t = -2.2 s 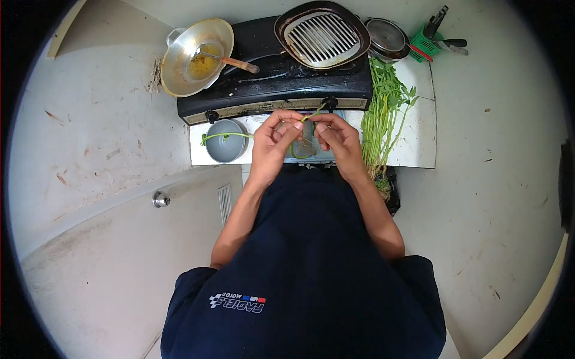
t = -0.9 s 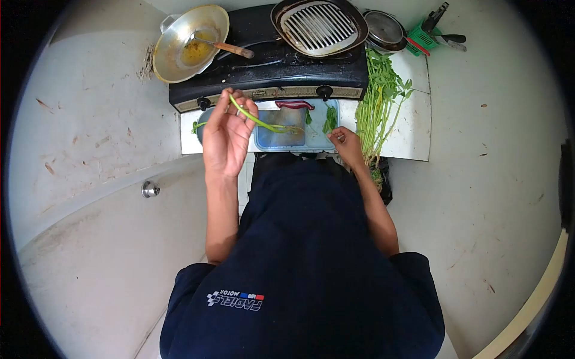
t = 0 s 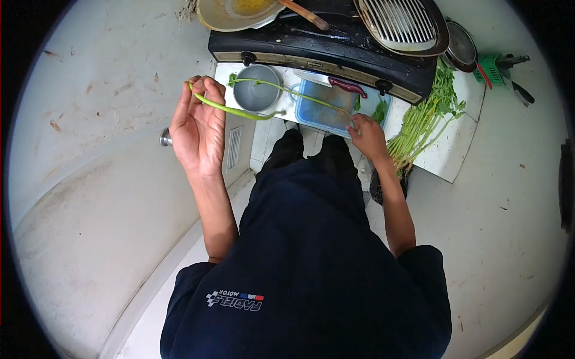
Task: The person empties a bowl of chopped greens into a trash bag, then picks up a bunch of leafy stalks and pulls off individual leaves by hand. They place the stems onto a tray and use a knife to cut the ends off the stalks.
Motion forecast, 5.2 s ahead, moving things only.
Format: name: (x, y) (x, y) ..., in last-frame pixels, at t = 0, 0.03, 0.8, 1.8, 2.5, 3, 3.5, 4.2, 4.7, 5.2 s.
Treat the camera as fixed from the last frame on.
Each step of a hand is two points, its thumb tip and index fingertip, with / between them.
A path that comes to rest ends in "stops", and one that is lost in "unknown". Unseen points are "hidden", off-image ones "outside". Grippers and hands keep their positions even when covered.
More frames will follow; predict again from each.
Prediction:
bare green stalk: (232, 111) (231, 111) (277, 95) (277, 98) (270, 95) stops
leafy green stalk: (289, 91) (289, 91) (286, 84) (270, 73) (235, 85) (242, 69) (306, 74) (387, 125) (330, 84) (368, 108)
small green leaf sprig: hidden hidden hidden hidden hidden hidden (332, 100) (423, 156) (400, 130) (411, 130)
left hand: (182, 88)/(188, 85) (184, 87)/(189, 83) (215, 91)/(219, 89) (219, 84)/(220, 82) (183, 74)/(191, 68) (186, 88)/(189, 73) (286, 85)/(291, 71) (405, 143)/(406, 131) (348, 89)/(350, 74) (393, 133)/(395, 109)
right hand: (347, 130)/(352, 120) (342, 129)/(346, 118) (321, 112)/(322, 107) (255, 80)/(257, 74) (223, 105)/(217, 99) (197, 98)/(199, 85) (299, 108)/(305, 103) (401, 159)/(405, 156) (406, 133)/(403, 131) (404, 134)/(402, 131)

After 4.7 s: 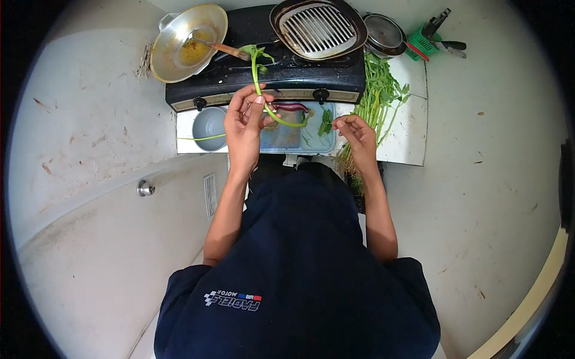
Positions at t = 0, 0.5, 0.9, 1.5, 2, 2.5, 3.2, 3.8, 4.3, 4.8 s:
leafy green stalk: (266, 106) (309, 117) (317, 119) (311, 117) (296, 107) (277, 107) (270, 106) (273, 110) (293, 109) (298, 111)
left hand: (261, 97)/(263, 86) (316, 123)/(313, 103) (325, 132)/(322, 101) (321, 127)/(320, 100) (305, 114)/(304, 90) (274, 99)/(283, 92) (268, 102)/(277, 98) (271, 107)/(281, 104) (292, 115)/(297, 105) (295, 111)/(301, 111)
right hand: (338, 123)/(336, 123) (327, 120)/(326, 118) (335, 117)/(334, 116) (332, 121)/(328, 118) (334, 120)/(331, 121) (330, 124)/(333, 124) (328, 139)/(327, 129) (330, 126)/(327, 120) (308, 100)/(301, 95) (306, 107)/(308, 106)

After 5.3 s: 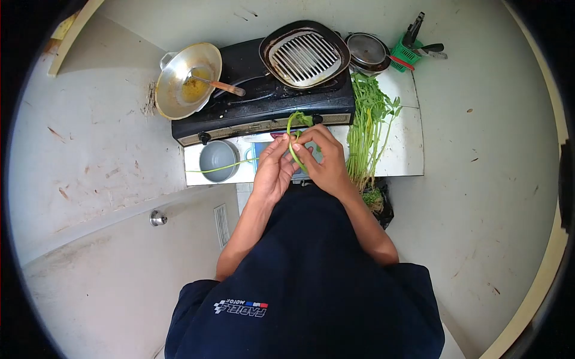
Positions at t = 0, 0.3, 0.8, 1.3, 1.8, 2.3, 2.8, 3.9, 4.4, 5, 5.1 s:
leafy green stalk: (290, 143) (281, 150) (284, 151) (277, 147) (269, 145) (253, 149) (236, 159) (301, 156) (295, 158) stops
narrow green leaf: hidden (297, 142) (310, 132) (303, 145) (296, 145) (288, 148) (319, 145) hidden hidden hidden hidden
left hand: (286, 136)/(294, 138) (277, 135)/(285, 137) (298, 152)/(301, 142) (284, 139)/(286, 129) (285, 135)/(291, 128) (268, 138)/(269, 130) (225, 141)/(237, 134) (304, 163)/(309, 152) (294, 156)/(302, 151) (294, 159)/(295, 154) (295, 158)/(295, 155)
right hand: (298, 147)/(302, 144) (301, 150)/(302, 147) (310, 141)/(310, 140) (308, 153)/(310, 152) (303, 167)/(307, 164) (307, 170)/(310, 168) (327, 160)/(327, 160) (305, 146)/(309, 140) (309, 156)/(319, 138) (305, 160)/(302, 148) (305, 160)/(303, 150)

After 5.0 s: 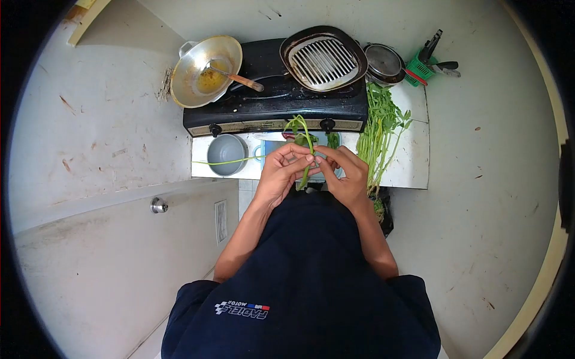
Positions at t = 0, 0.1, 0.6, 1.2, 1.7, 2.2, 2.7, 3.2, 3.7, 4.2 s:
leafy green stalk: (311, 154) (311, 155) (314, 157) (303, 157) (279, 152) (269, 153) (273, 152) (295, 149) (296, 150) (301, 148)
small green leaf: hidden hidden hidden (323, 132) (301, 152) (329, 150) (331, 147) hidden hidden hidden
left hand: (309, 157)/(311, 152) (310, 156)/(311, 153) (310, 156)/(311, 154) (304, 151)/(309, 147) (285, 141)/(287, 132) (263, 133)/(274, 131) (267, 135)/(276, 127) (291, 143)/(301, 145) (296, 142)/(301, 142) (295, 137)/(302, 136)
right hand: (320, 159)/(318, 146) (320, 159)/(319, 148) (319, 161)/(321, 155) (317, 160)/(318, 151) (309, 173)/(313, 167) (332, 168)/(334, 162) (336, 163)/(338, 158) (310, 148)/(303, 142) (304, 142)/(304, 138) (308, 141)/(310, 138)

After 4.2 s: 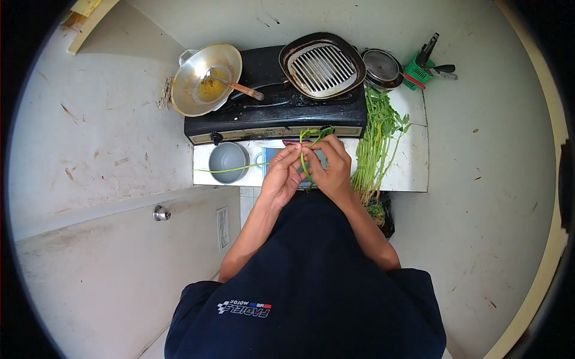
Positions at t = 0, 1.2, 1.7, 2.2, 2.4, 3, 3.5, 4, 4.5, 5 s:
leafy green stalk: (302, 156) (292, 154) (284, 154) (274, 161) (277, 162) (283, 158) (298, 162) (298, 178) (304, 177) (305, 179)
pointed green leaf: (323, 134) (309, 140) (311, 155) (332, 153) (331, 154) hidden hidden hidden hidden hidden
left hand: (296, 146)/(303, 144) (305, 139)/(306, 134) (300, 139)/(297, 133) (258, 136)/(272, 130) (261, 136)/(273, 132) (278, 139)/(283, 136) (296, 151)/(302, 149) (307, 169)/(308, 164) stops
right hand: (309, 149)/(311, 147) (315, 177)/(318, 173) (328, 188)/(331, 186) (335, 163)/(336, 163) (332, 167)/(335, 167) (330, 165)/(331, 165) (308, 155)/(301, 147) (310, 158)/(311, 152) (318, 158)/(315, 155) (319, 156)/(317, 153)

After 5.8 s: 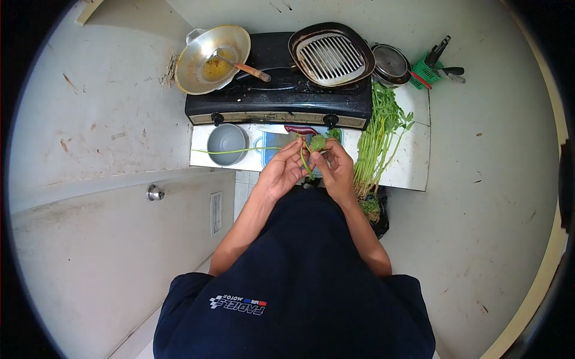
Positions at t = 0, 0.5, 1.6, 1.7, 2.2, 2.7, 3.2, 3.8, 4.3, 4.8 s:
leafy green stalk: (303, 157) (305, 157) (289, 145) (283, 144) (266, 146) (247, 141) (236, 135) (214, 134) (203, 133) (219, 134)
broad green leaf: (317, 143) (317, 131) (324, 148) (326, 149) (324, 142) (317, 142) (315, 141) (312, 138) hidden hidden
left hand: (297, 140)/(304, 139) (300, 141)/(305, 140) (285, 121)/(288, 121) (280, 121)/(283, 121) (256, 126)/(261, 124) (236, 120)/(241, 119) (230, 113)/(235, 110) (213, 111)/(220, 108) (208, 114)/(214, 111) (225, 127)/(230, 116)
right hand: (314, 153)/(312, 148) (323, 145)/(320, 144) (332, 158)/(331, 160) (332, 159)/(331, 160) (323, 151)/(322, 151) (315, 153)/(317, 155) (315, 152)/(322, 147) (308, 142)/(313, 137) (216, 123)/(212, 108) (232, 132)/(233, 125)

